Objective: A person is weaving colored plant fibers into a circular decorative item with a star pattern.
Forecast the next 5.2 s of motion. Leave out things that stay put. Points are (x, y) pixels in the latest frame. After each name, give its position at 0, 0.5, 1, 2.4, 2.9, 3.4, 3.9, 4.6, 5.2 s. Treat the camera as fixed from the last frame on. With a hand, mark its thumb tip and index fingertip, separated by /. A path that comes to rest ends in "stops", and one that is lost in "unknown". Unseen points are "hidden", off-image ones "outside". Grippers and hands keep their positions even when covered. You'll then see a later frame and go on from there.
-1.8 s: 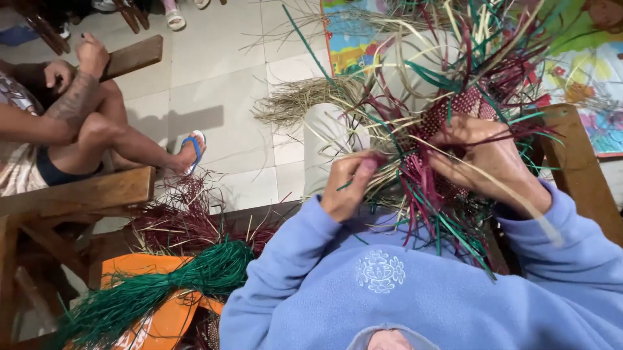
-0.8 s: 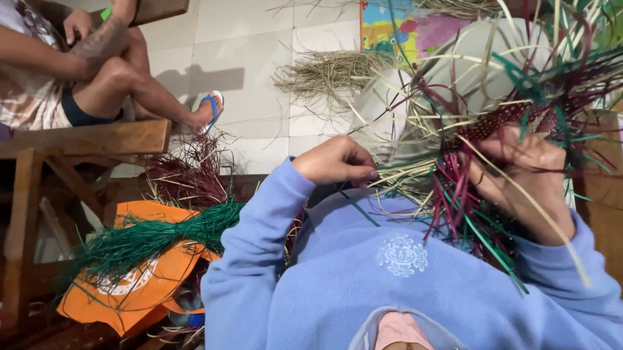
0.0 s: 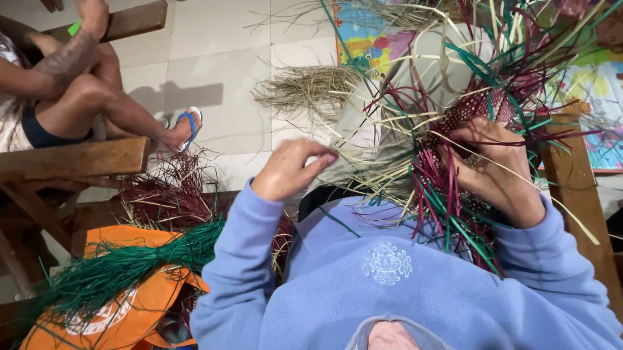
round woven piece with star pattern: (482, 122) (485, 124) (485, 128) (476, 111) (468, 119) (473, 116) stops
left hand: (333, 159)/(335, 157) (418, 164)/(415, 156) (405, 153)/(405, 155) (403, 154)/(400, 153) (403, 151)/(404, 150) (409, 152)/(403, 149) (402, 156)/(401, 149) (406, 157)/(397, 165) (409, 154)/(411, 139)
right hand: (446, 144)/(453, 138) (442, 151)/(454, 148) (440, 153)/(451, 146) (415, 150)/(415, 145) (416, 167)/(405, 159) (423, 149)/(421, 149) (416, 150)/(419, 146) (420, 152)/(418, 139) (423, 156)/(421, 144)

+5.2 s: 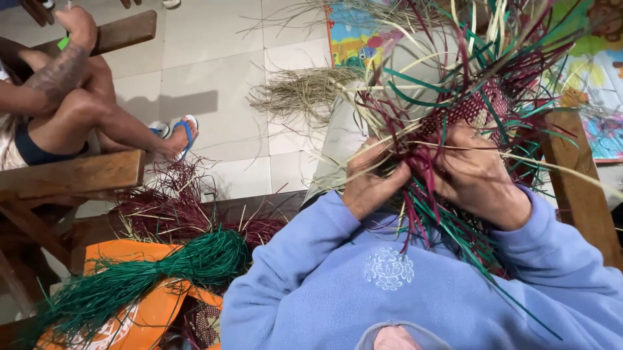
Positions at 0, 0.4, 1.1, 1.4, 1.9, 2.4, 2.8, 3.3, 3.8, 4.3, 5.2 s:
round woven piece with star pattern: (471, 119) (472, 119) (473, 120) (474, 124) (473, 120) (451, 123) (457, 119) (451, 120) (441, 117) (418, 105) (411, 110)
left hand: (406, 161)/(407, 146) (409, 169)/(414, 148) (407, 167)/(402, 154) (406, 157)/(408, 150) (417, 172)/(408, 161) (390, 146)/(392, 143) (390, 161)/(390, 151) (388, 146)/(380, 166) (383, 142)/(379, 154) (363, 131)/(355, 152) (365, 138)/(363, 141)
right hand: (420, 164)/(417, 151) (414, 171)/(413, 150) (419, 171)/(416, 161) (424, 178)/(419, 166) (427, 164)/(423, 152) (434, 242)/(440, 243) (453, 177)/(444, 163) (405, 175)/(420, 174) (441, 180)/(436, 170) (499, 179)/(497, 176) (494, 212)/(485, 192)

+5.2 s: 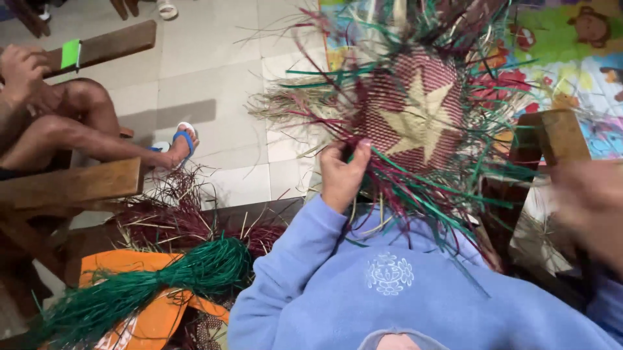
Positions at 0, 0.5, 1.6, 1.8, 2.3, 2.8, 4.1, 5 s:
round woven piece with star pattern: (414, 115) (454, 115) (462, 115) (459, 114) (469, 116) stops
left hand: (369, 143)/(367, 146) (400, 168)/(392, 144) (326, 171)/(331, 171) (320, 178)/(329, 177) (401, 153)/(403, 150) (407, 151)/(405, 152) (403, 148)/(408, 148) (405, 154)/(414, 140)
right hand: (498, 214)/(488, 195) (432, 150)/(410, 140) (421, 146)/(426, 139) (419, 145)/(419, 133) (424, 149)/(419, 135) (425, 145)/(425, 143) (422, 169)/(413, 152) (417, 152)/(416, 145)

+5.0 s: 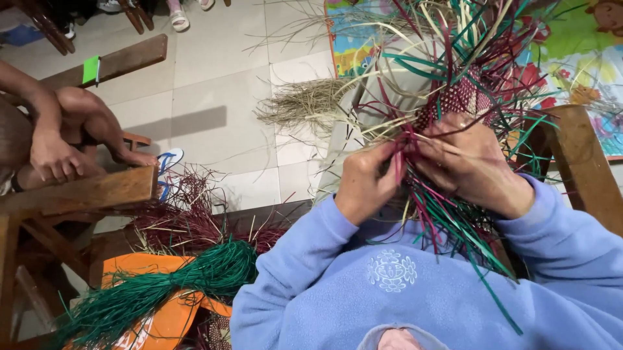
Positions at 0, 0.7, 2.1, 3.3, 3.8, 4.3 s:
round woven piece with star pattern: (458, 117) (449, 118) (430, 122) (416, 140) (420, 139) (272, 217)
left hand: (399, 156)/(408, 143) (403, 153)/(399, 152) (380, 144)/(375, 148) (375, 148)/(371, 154) (377, 152)/(373, 160) (313, 195)/(317, 196)
right hand: (411, 154)/(409, 147) (422, 152)/(430, 138) (563, 212)/(561, 195) unknown

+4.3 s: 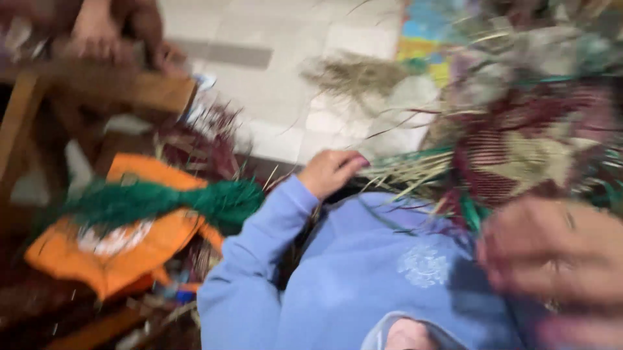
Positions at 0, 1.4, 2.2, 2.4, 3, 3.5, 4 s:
bundle of green fibers: (170, 199) (177, 206) (205, 209) (207, 201) (238, 192) stops
left hand: (363, 163)/(363, 166) (216, 191)/(209, 175) (242, 210)/(240, 186) (248, 186)/(248, 173) (294, 177)/(306, 163) (287, 174)/(304, 163) (277, 180)/(292, 166)
right hand: (541, 316)/(494, 292) (376, 213)/(371, 200) (337, 200)/(328, 191) (324, 215)/(314, 205) (324, 192)/(317, 189) (327, 183)/(317, 178) (346, 181)/(344, 177)

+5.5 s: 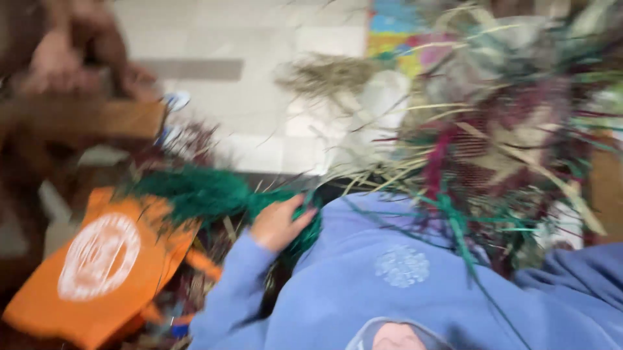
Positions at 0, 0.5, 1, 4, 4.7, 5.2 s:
bundle of green fibers: (238, 199) (276, 213) (358, 244) stops
single green fiber strand: hidden (347, 233) hidden hidden outside (550, 182)
left hand: (312, 214)/(303, 206) (199, 143)/(161, 146) (268, 177)/(239, 154) (452, 172)/(453, 169) (466, 210)/(459, 218) (550, 200)/(550, 179)

